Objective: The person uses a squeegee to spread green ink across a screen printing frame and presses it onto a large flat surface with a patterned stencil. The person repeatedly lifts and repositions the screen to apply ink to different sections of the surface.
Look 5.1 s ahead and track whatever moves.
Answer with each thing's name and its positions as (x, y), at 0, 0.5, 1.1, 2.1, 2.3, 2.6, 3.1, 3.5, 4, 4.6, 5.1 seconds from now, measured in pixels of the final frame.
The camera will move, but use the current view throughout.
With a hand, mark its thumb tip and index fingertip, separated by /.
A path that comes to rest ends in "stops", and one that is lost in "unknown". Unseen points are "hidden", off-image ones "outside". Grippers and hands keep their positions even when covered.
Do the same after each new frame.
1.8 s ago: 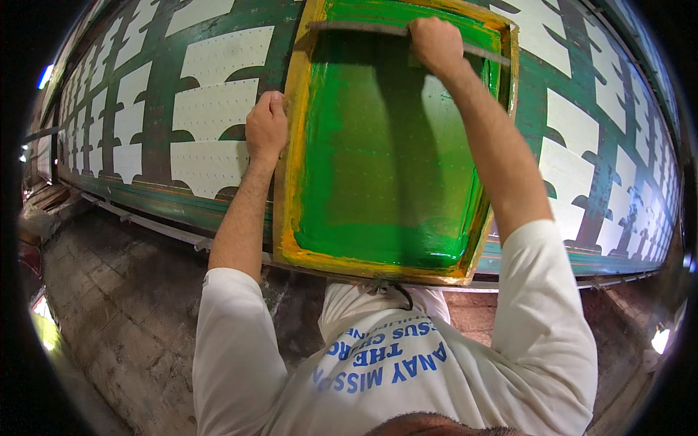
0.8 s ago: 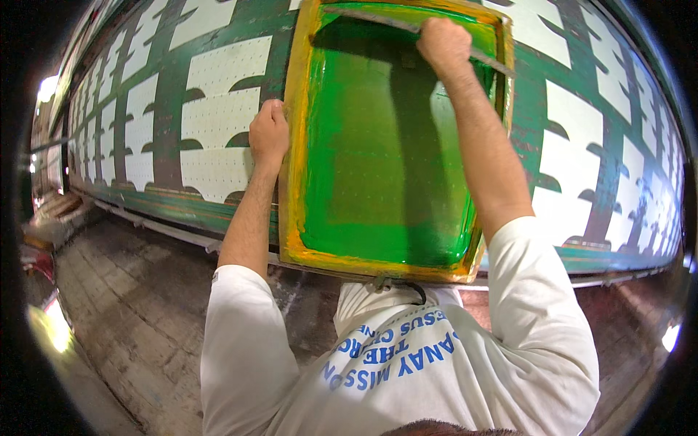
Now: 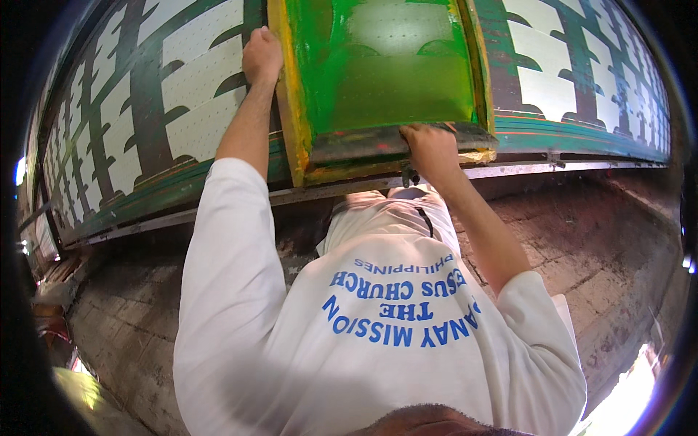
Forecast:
wooden printing screen with green mesh: (382, 54) (378, 60) (385, 52) (525, 54) (536, 62) (536, 68) (516, 63) (528, 65) stops
dark paint-stained squeegee: (401, 142) (403, 156) (400, 166) (534, 152) (544, 156) (541, 158) (550, 153) (551, 142) (545, 117) outside outside
left hand: (266, 29)/(264, 37) (268, 29)/(258, 34) (261, 35)/(250, 39) (431, 0)/outside (457, 11)/(434, 8) (457, 12)/(436, 8) (461, 14)/(438, 12) (470, 15)/(453, 13) (472, 17)/(456, 15) (471, 21)/(458, 21) (470, 23)/(458, 22)
right hand: (410, 137)/(408, 134) (409, 156)/(406, 151) (473, 97)/(481, 81) (571, 106)/(574, 92) (577, 113)/(579, 99) (576, 114)/(578, 101) (551, 165)/(548, 148) (562, 148)/(554, 136) (553, 128)/(549, 107) outside outside

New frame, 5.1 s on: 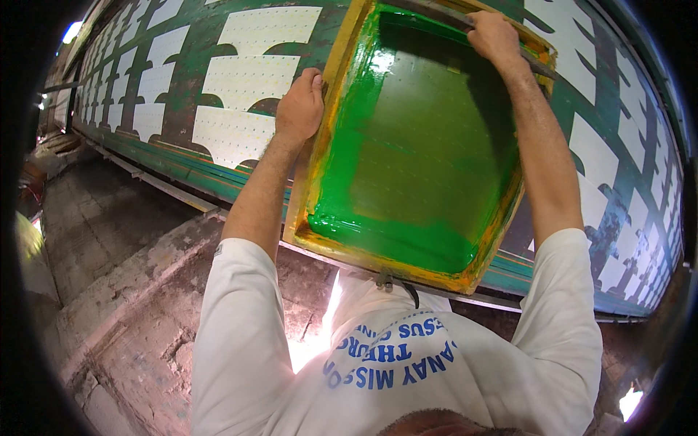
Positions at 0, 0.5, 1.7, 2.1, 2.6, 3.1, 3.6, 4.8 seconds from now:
wooden printing screen with green mesh: (420, 142) (414, 143) (424, 144) (427, 143) (428, 139) (434, 137) (519, 172) (551, 203)
dark paint-stained squeegee: (471, 28) (472, 25) (399, 235) (386, 260) (383, 256) (381, 258) (467, 276) (530, 302)
left hand: (318, 78)/(316, 75) (318, 77)/(317, 74) (339, 67)/(332, 61) (330, 67)/(321, 62) (321, 67)/(312, 65) (311, 67)/(303, 64) (421, 71)/(400, 57) (526, 140)/(508, 128)
right hand: (472, 30)/(466, 17) (465, 27)/(462, 24) (407, 246)/(401, 233) (385, 274)/(387, 248) (479, 237)/(498, 226) (480, 242)/(492, 230) (550, 254)/(560, 244) (531, 311)/(539, 292)

